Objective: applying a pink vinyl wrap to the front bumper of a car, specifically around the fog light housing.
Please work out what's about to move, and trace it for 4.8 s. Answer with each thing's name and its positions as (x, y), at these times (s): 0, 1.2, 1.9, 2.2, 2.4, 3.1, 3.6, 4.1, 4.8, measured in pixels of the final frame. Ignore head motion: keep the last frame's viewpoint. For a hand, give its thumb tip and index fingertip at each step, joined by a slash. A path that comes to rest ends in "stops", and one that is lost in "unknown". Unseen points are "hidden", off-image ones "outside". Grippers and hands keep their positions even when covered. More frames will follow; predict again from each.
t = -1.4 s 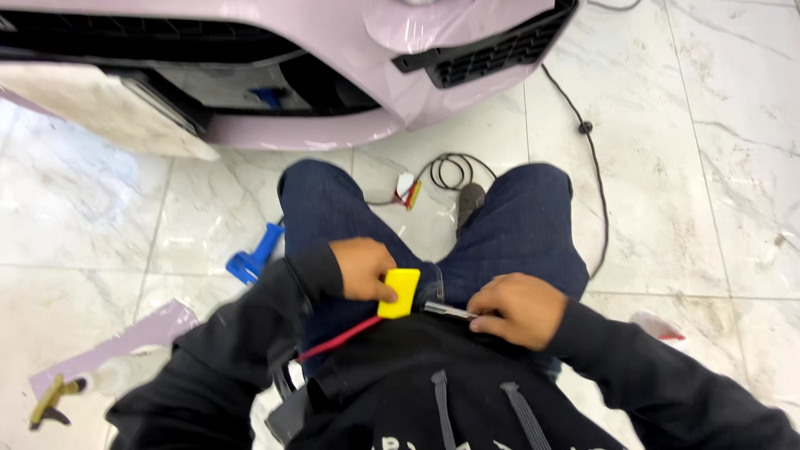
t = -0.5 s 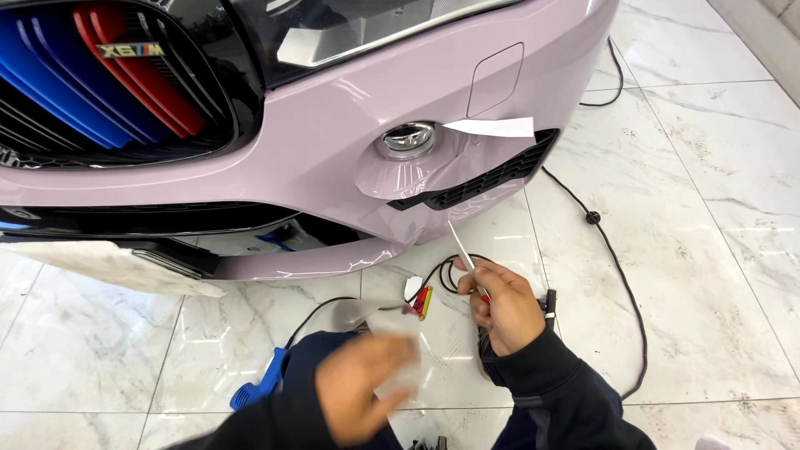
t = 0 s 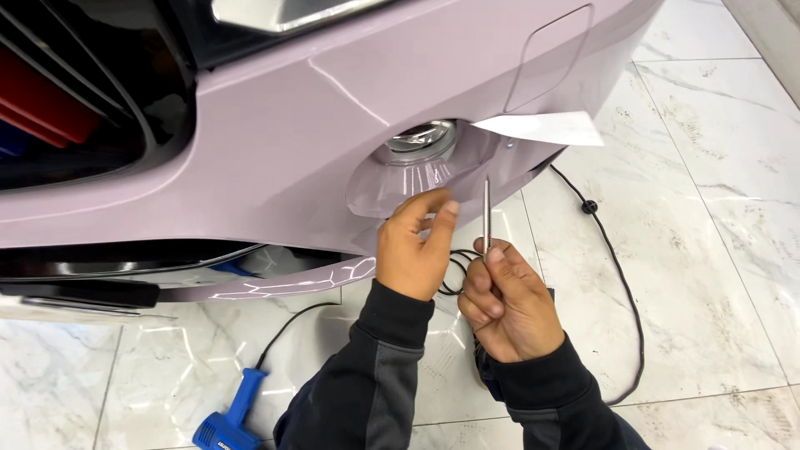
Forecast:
slim silver utility knife: (488, 229) (469, 230) (472, 233) (443, 200) (440, 197) (438, 194) (437, 192) (435, 189) (537, 288)
left hand: (455, 205)/(453, 193) (419, 170)/(427, 134) (424, 182)/(447, 140) (416, 171)/(438, 156) (416, 173)/(435, 150) (418, 176)/(436, 148) (420, 173)/(436, 148) (418, 172)/(436, 145) (431, 169)/(451, 137)
right hand: (496, 250)/(477, 247) (472, 240)/(458, 234) (476, 239)/(461, 226) (448, 211)/(437, 198) (443, 209)/(432, 194) (438, 204)/(435, 184) (435, 208)/(429, 190) (431, 207)/(422, 192) (539, 316)/(524, 289)

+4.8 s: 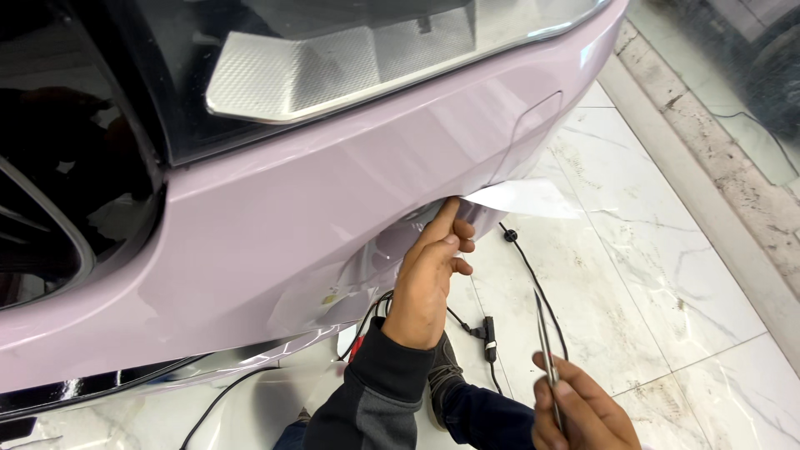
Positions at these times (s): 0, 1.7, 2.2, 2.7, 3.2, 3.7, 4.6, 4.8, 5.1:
slim silver utility knife: (548, 359) hidden (514, 342) (462, 258) (451, 242) stops
left hand: (446, 242)/(456, 200) (495, 180)/(518, 104) (498, 173)/(518, 117) (448, 272)/(449, 250) (450, 260)/(446, 231) (454, 259)/(448, 228) (461, 265)/(457, 255) (461, 264)/(456, 263) (462, 262)/(456, 262)

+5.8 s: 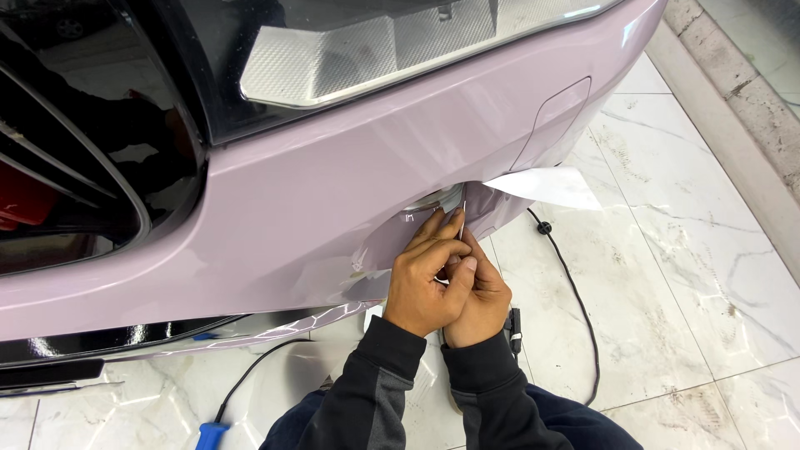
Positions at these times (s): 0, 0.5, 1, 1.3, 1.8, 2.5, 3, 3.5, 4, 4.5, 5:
slim silver utility knife: (461, 229) (458, 232) (458, 234) (456, 234) (457, 235) (440, 234) (421, 227) (413, 216) (431, 222) (424, 231) (417, 235)
left hand: (474, 252)/(467, 252) (472, 253)/(466, 251) (478, 254)/(470, 253) (478, 254)/(469, 252) (478, 256)/(470, 254) (467, 258)/(451, 258) (467, 257)/(441, 260) (470, 258)/(436, 267) (482, 268)/(437, 271) (472, 281)/(439, 257) (463, 288)/(431, 255)
right hand: (449, 253)/(469, 228) (442, 254)/(464, 228) (442, 255)/(461, 232) (441, 253)/(457, 231) (437, 249)/(452, 228) (425, 246)/(439, 227) (438, 262)/(446, 248) (443, 277)/(450, 261) (409, 254)/(422, 231) (415, 252)/(429, 229) (415, 250)/(421, 228)

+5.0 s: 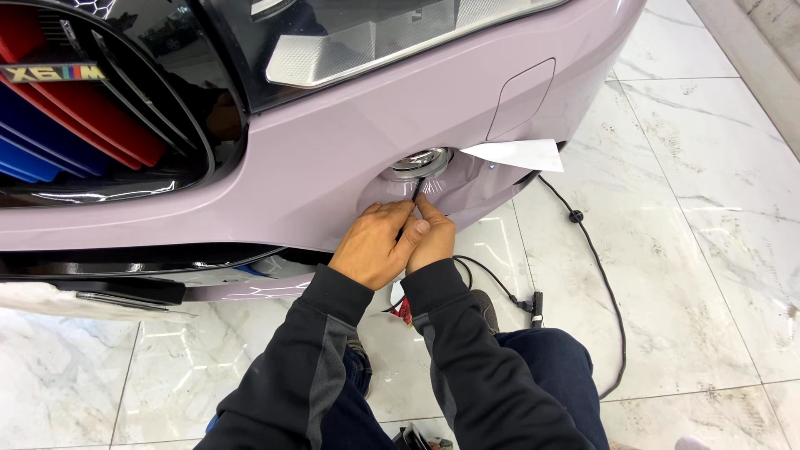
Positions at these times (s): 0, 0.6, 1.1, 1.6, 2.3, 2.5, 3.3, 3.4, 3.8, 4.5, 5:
slim silver utility knife: (415, 198) (413, 196) (408, 198) (401, 199) (397, 200) (393, 199) (388, 199) (388, 199) (397, 225) (391, 214) (392, 207)
left hand: (424, 221)/(413, 205) (434, 218)/(412, 206) (436, 226)/(410, 212) (442, 230)/(407, 215) (448, 232)/(406, 219) (448, 231)/(406, 219) (451, 228)/(402, 221) (450, 228)/(401, 221) (404, 222)/(381, 215) (394, 191)/(390, 194) (394, 193)/(394, 197)
right hand: (411, 209)/(420, 193) (410, 206)/(421, 192) (409, 211)/(416, 199) (405, 218)/(410, 202) (408, 222)/(406, 205) (407, 222)/(403, 206) (407, 220)/(398, 210) (408, 220)/(397, 210) (399, 222)/(399, 206) (394, 218)/(393, 202) (396, 212)/(390, 196)

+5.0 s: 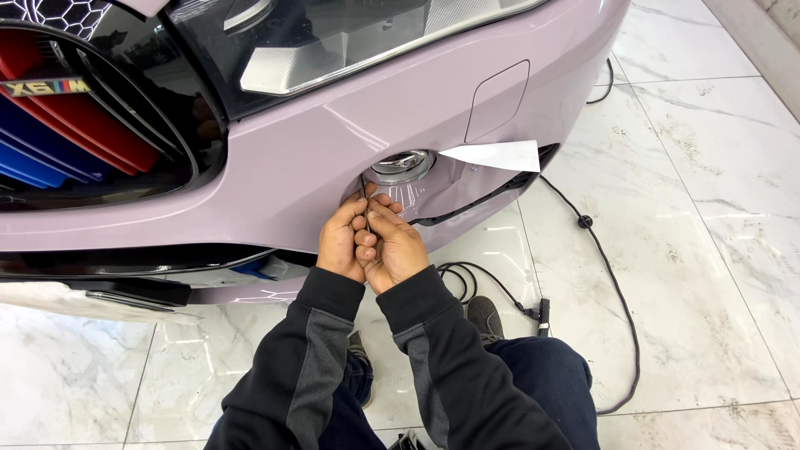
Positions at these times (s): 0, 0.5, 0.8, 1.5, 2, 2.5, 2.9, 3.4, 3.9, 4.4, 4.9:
slim silver utility knife: (366, 209) (370, 209) (374, 208) (384, 211) (472, 288) (476, 311) (486, 305) (491, 302) stops
small pink vinyl offcut: hidden hidden hidden hidden hidden hidden (392, 193) (447, 212) (404, 201) hidden hidden
left hand: (368, 195)/(372, 199) (365, 193)/(371, 197) (362, 191)/(369, 194) (361, 190)/(372, 193) (376, 173)/(371, 187) (365, 185)/(394, 199) (380, 201)/(396, 198) (453, 222)/(456, 234) (402, 220)/(412, 201) (415, 191)/(422, 191) (389, 193)/(392, 199)
right hand: (369, 213)/(366, 198) (373, 206)/(363, 191) (377, 203)/(367, 190) (392, 209)/(378, 198) (480, 310)/(464, 294) (484, 333)/(473, 321) (487, 330)/(482, 322) (490, 327)/(488, 319) stops

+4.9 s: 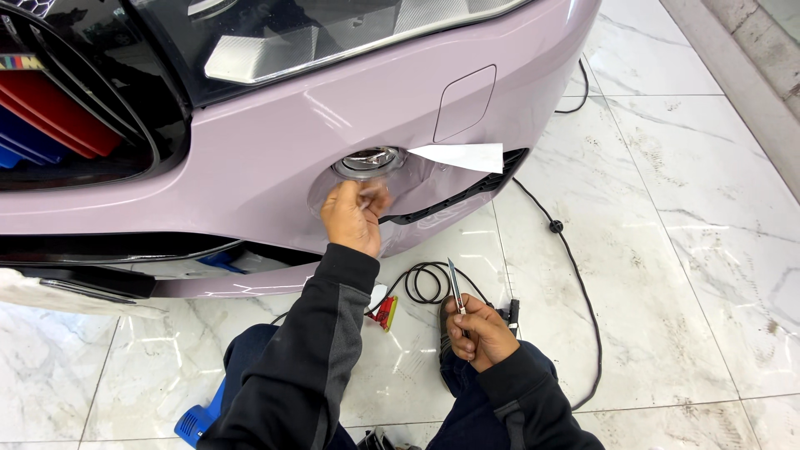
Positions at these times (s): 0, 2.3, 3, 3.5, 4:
slim silver utility knife: (458, 295) (421, 298) (430, 285) (432, 249) (443, 211)
left hand: (357, 186)/(359, 192) outside (354, 200)/(376, 221) (377, 190)/(386, 201) (390, 176)/(404, 184)
right hand: (452, 319)/(450, 311) (422, 308)/(410, 310) (437, 297)/(425, 294) (436, 255)/(425, 256) (446, 216)/(438, 211)

